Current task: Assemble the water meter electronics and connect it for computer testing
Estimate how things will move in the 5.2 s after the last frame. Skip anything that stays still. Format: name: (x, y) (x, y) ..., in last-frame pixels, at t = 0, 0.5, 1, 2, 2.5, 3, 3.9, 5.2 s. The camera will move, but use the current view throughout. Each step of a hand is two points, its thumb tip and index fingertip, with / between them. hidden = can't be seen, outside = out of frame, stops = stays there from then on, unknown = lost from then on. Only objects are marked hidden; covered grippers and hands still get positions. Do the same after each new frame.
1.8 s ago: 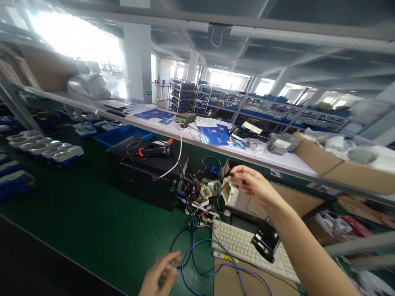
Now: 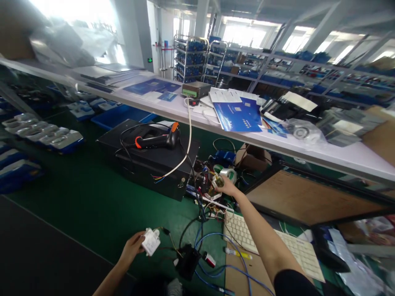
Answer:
white meter module with black battery pack: (218, 182) (225, 174) (234, 219) (136, 248) (131, 235) (138, 234) (148, 237) (148, 231)
white meter module with black battery pack: hidden (213, 194) (213, 194) (213, 194) (213, 194) (213, 194) hidden (166, 248)
left hand: (147, 235)/(148, 234) (142, 235)/(143, 226) (189, 261)/(195, 243) (128, 251)/(130, 240) (131, 232)/(127, 230) (140, 228)/(138, 227) (141, 243)/(141, 233) (167, 246)/(165, 239)
right hand: (215, 186)/(218, 175) (225, 173)/(225, 169) (236, 198)/(212, 204) (206, 191)/(206, 193) (217, 175)/(221, 180) (219, 186)/(220, 188) unknown

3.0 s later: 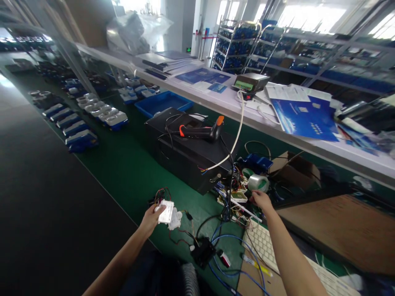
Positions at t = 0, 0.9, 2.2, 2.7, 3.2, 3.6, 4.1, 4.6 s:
white meter module with black battery pack: (164, 211) (172, 216) (172, 211) stops
white meter module with black battery pack: (239, 197) hidden (193, 232) (187, 226) (191, 235) (186, 239) (178, 247) (173, 238)
open meter module with green board and black battery pack: hidden hidden hidden (238, 176) (301, 192) (287, 229) (206, 219) (192, 225)
left hand: (169, 206)/(166, 205) (170, 220)/(169, 211) (196, 231)/(190, 223) (189, 223)/(184, 220) (195, 234)/(189, 223) (213, 247)/(201, 209) (176, 244)/(173, 244) (177, 235)/(171, 228)

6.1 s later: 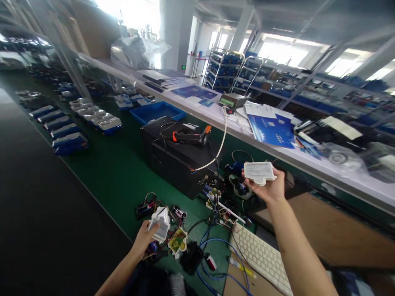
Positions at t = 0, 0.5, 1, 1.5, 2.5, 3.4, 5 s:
white meter module with black battery pack: (160, 225) (148, 226) (148, 226) hidden hidden hidden hidden
white meter module with black battery pack: (259, 172) (236, 239) (176, 233) (165, 222) (166, 195) stops
white meter module with black battery pack: hidden hidden hidden (218, 185) (250, 193) (158, 236) hidden
left hand: (162, 222)/(157, 222) (179, 240)/(191, 232) (182, 233)/(178, 225) (171, 221)/(166, 217) (178, 223)/(176, 205) (161, 236)/(160, 230) unknown
right hand: (270, 166)/(249, 164) (253, 232)/(219, 219) (200, 222)/(186, 225) (218, 185)/(220, 183) (272, 180)/(273, 182) (179, 222)/(180, 219) (242, 168)/(242, 175)

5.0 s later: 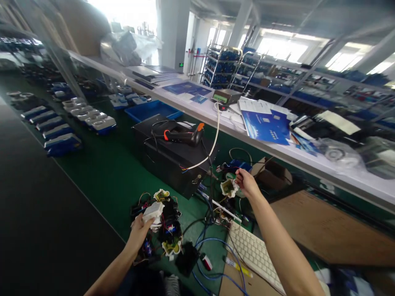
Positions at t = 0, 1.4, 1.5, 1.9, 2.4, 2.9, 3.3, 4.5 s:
white meter module with black battery pack: (229, 187) (167, 255) (164, 249) (165, 237) (169, 232) (152, 210) (147, 216) (147, 218)
white meter module with black battery pack: hidden hidden hidden (218, 214) (218, 214) (218, 214) (236, 200) (153, 247)
right hand: (237, 166)/(236, 174) (168, 194)/(164, 192) (166, 203)/(163, 203) (161, 248)/(162, 230) (174, 235)/(172, 218) (230, 203)/(231, 203) (248, 190)/(245, 188) (186, 274)/(177, 280)

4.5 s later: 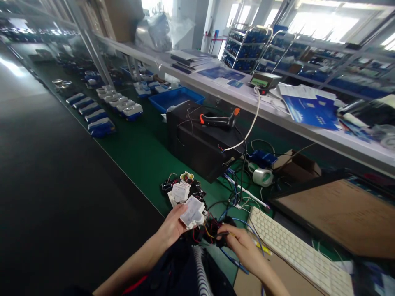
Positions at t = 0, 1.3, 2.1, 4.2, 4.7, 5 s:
white meter module with black battery pack: (187, 177) (187, 177) (187, 177) (192, 166) (184, 168) (179, 178)
white meter module with black battery pack: (180, 192) (180, 192) (185, 190) outside (300, 290) (300, 287)
white meter module with black battery pack: (193, 212) (166, 207) (171, 200) outside outside outside
left hand: (190, 207)/(189, 205) (159, 203)/(165, 200) (162, 200)/(168, 198) (202, 170)/(199, 176) (197, 201)/(189, 194) (191, 207)/(189, 202)
right hand: (225, 234)/(216, 238) (196, 211)/(201, 200) (200, 199)/(201, 202) outside outside outside

